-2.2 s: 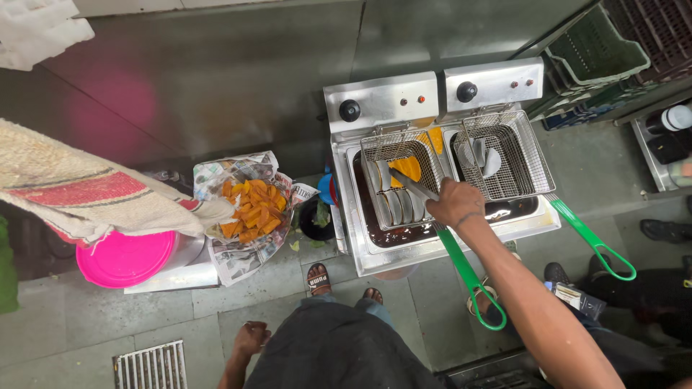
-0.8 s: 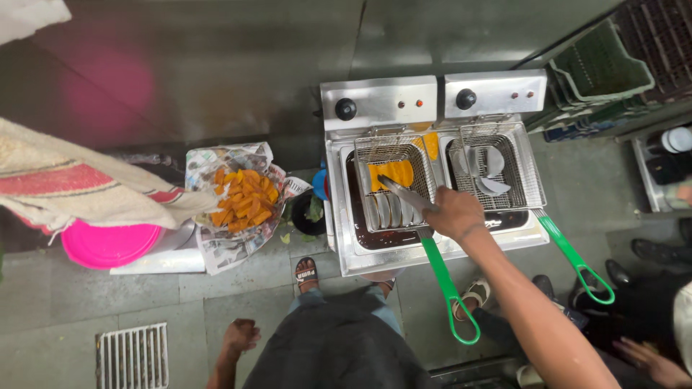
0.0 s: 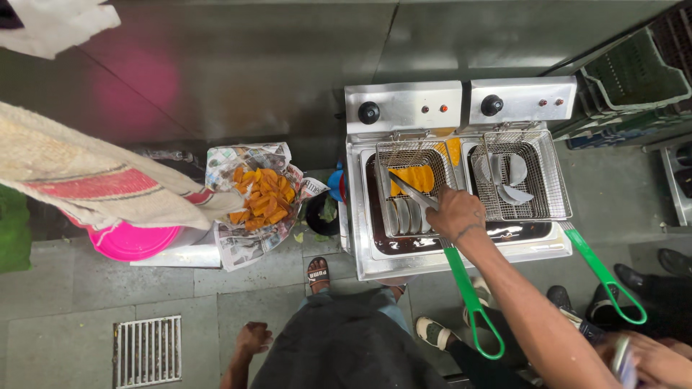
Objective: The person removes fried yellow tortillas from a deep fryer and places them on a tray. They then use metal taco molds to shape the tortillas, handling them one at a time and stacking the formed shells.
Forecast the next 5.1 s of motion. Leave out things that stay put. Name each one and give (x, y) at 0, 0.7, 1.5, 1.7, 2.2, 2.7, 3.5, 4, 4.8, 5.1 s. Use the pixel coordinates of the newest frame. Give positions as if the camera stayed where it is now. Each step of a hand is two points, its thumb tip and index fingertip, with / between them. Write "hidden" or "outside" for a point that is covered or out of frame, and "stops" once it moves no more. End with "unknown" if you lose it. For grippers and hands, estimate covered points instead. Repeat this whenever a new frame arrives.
metal tongs: (415, 193) (451, 185) (435, 216) (437, 213) (434, 210) (436, 211) (481, 185) (487, 188) (481, 180) (532, 158)
metal taco mold: (385, 182) (405, 162) (483, 155) (483, 155) (483, 155) (483, 155) (483, 155) hidden hidden hidden
metal taco mold: hidden hidden (412, 213) (412, 213) (414, 207) (414, 211) (437, 149) hidden hidden hidden
metal taco mold: (417, 207) (417, 207) (417, 207) (417, 207) (417, 207) (417, 207) (417, 207) (417, 207) (438, 143) (473, 134)
left hand: (268, 320)/(276, 325) (266, 321)/(272, 320) (273, 308)/(280, 310) (270, 308)/(277, 309) (271, 315)/(278, 318) (273, 309)/(281, 310) (272, 312)/(280, 314) (275, 316)/(283, 323) (275, 321)/(283, 325) (279, 313)/(285, 311)
right hand: (429, 210)/(444, 202) (468, 201)/(484, 204) (455, 230)/(473, 222) (454, 230)/(472, 218) (453, 229)/(471, 220) (456, 229)/(474, 219) (505, 210)/(527, 205) (502, 209)/(530, 203) (508, 202)/(529, 200) (547, 182)/(576, 175)

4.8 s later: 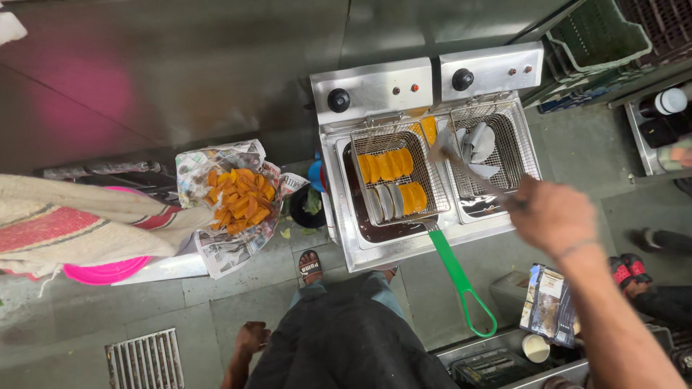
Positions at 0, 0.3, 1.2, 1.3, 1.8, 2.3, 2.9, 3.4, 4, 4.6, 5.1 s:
metal tongs: (481, 182) (528, 162) (433, 190) (438, 186) (513, 145) (456, 145) (453, 137) (546, 137) (448, 179) (473, 165) (552, 125)
metal taco mold: (441, 145) (473, 137) hidden hidden hidden hidden hidden hidden hidden hidden hidden
metal taco mold: (396, 200) (396, 200) (402, 191) (398, 170) (421, 121) (421, 121) (444, 119) (521, 109) hidden hidden hidden
metal taco mold: (385, 202) (385, 202) (385, 202) (385, 202) (385, 202) (385, 202) (385, 202) (385, 202) (430, 169) (439, 135) (534, 74)
left hand: (267, 318)/(274, 321) (271, 309)/(277, 307) (273, 316)/(278, 320) (273, 315)/(279, 320) (255, 307)/(262, 308) (270, 310)/(275, 312) (281, 315)/(279, 318) (297, 309)/(296, 316) (291, 300)/(296, 302) stops
right hand: (506, 204)/(526, 202) (542, 186)/(568, 180) (457, 204)/(468, 199) (463, 203)/(474, 197) (524, 172)/(546, 169) (463, 162)/(479, 179) (460, 159)/(464, 170) (544, 171)/(564, 183) (468, 192)/(482, 186) (497, 184)/(512, 187) (568, 157)/(592, 165)

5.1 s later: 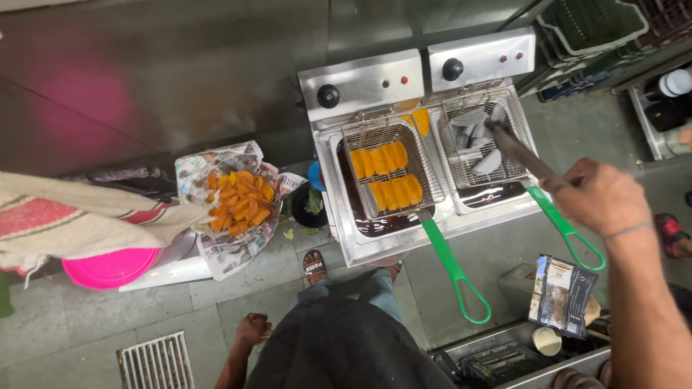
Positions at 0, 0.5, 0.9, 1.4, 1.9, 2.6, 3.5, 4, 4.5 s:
metal tongs: (523, 156) (420, 202) (421, 199) (519, 172) (503, 174) hidden (380, 214) stops
wire fryer basket with green handle: (388, 171) (388, 171) (388, 171) (388, 171) (388, 171) (388, 171) (417, 129) (429, 123) (427, 132)
wire fryer basket with green handle: (489, 143) (489, 143) (489, 143) (489, 143) (489, 143) (489, 143) (505, 145) (563, 67) (545, 73)
metal taco mold: (369, 201) (369, 201) (392, 191) (467, 135) hidden hidden hidden hidden hidden
left hand: (268, 313)/(275, 319) (274, 305)/(282, 308) (275, 318)/(280, 323) (268, 313)/(275, 314) (266, 308)/(269, 307) (321, 276)/(338, 284) (378, 261)/(375, 266) (392, 268)/(390, 270) (438, 251)/(434, 253)
right hand: (542, 184)/(566, 191) (439, 208)/(456, 204) (444, 211)/(455, 203) (543, 198)/(558, 202) (516, 213)/(538, 219) (406, 257)/(421, 254) (478, 281)/(476, 282) (532, 306)/(524, 302) (545, 322)/(537, 315)

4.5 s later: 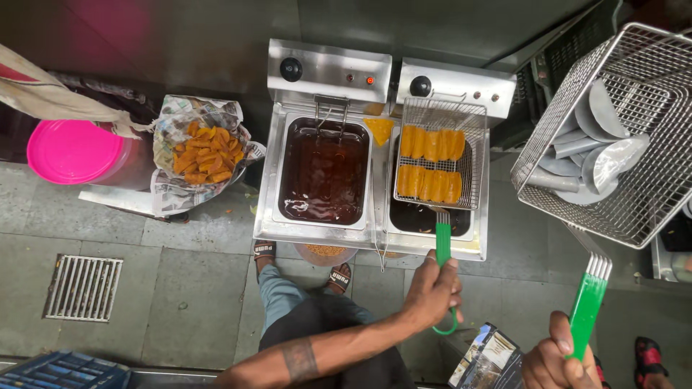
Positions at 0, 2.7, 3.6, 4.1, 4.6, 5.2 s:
wire fryer basket with green handle: (611, 138) outside outside outside outside outside
left hand: (456, 264)/(452, 265) outside outside outside outside outside
right hand: (577, 365)/(569, 351) outside outside outside outside outside

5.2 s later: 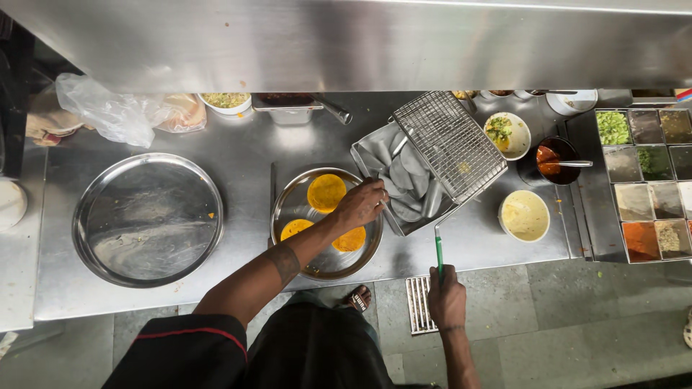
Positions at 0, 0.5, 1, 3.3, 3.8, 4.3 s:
wire fryer basket with green handle: (449, 149) (483, 174) (320, 199) (44, 245) stops
rectangular steel tray: (402, 178) (409, 177) (409, 177) (409, 177) (397, 198) (320, 219)
left hand: (382, 208)/(385, 202) (377, 209)/(382, 197) (245, 305)/(260, 317) unknown
right hand: (433, 268)/(439, 276) (424, 306)/(425, 306) (322, 327)/(318, 321) (372, 229)/(398, 222) (372, 244)/(375, 239) (288, 273)/(295, 260)

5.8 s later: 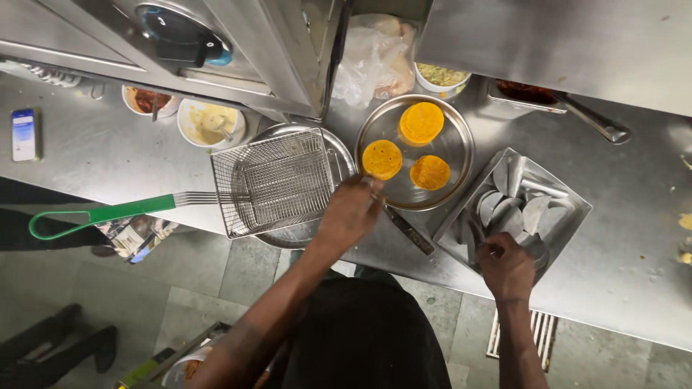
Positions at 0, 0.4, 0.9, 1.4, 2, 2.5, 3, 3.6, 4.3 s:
round yellow tortilla: (429, 172) (429, 172) (429, 172) (439, 186) (455, 170) (437, 192) (429, 201) (419, 213) (388, 231)
metal taco mold: (471, 236) (471, 236) (471, 236) (471, 236) (475, 227) (476, 216) (446, 209) (443, 216) (424, 232)
left hand: (381, 198)/(379, 184) (420, 169)/(422, 150) (425, 170)/(430, 154) (430, 181)/(435, 156) (443, 166)/(443, 158) (424, 193)/(418, 180) (427, 210)/(427, 199) (418, 216)/(422, 207) (388, 232)/(402, 216)
right hand: (485, 244)/(490, 240) (477, 240)/(482, 237) (473, 244)/(478, 239) (473, 243)/(479, 240) (478, 242)/(483, 238) (487, 236)/(489, 228) (455, 221)/(463, 215) (456, 226)/(460, 220) (435, 242)/(439, 231)

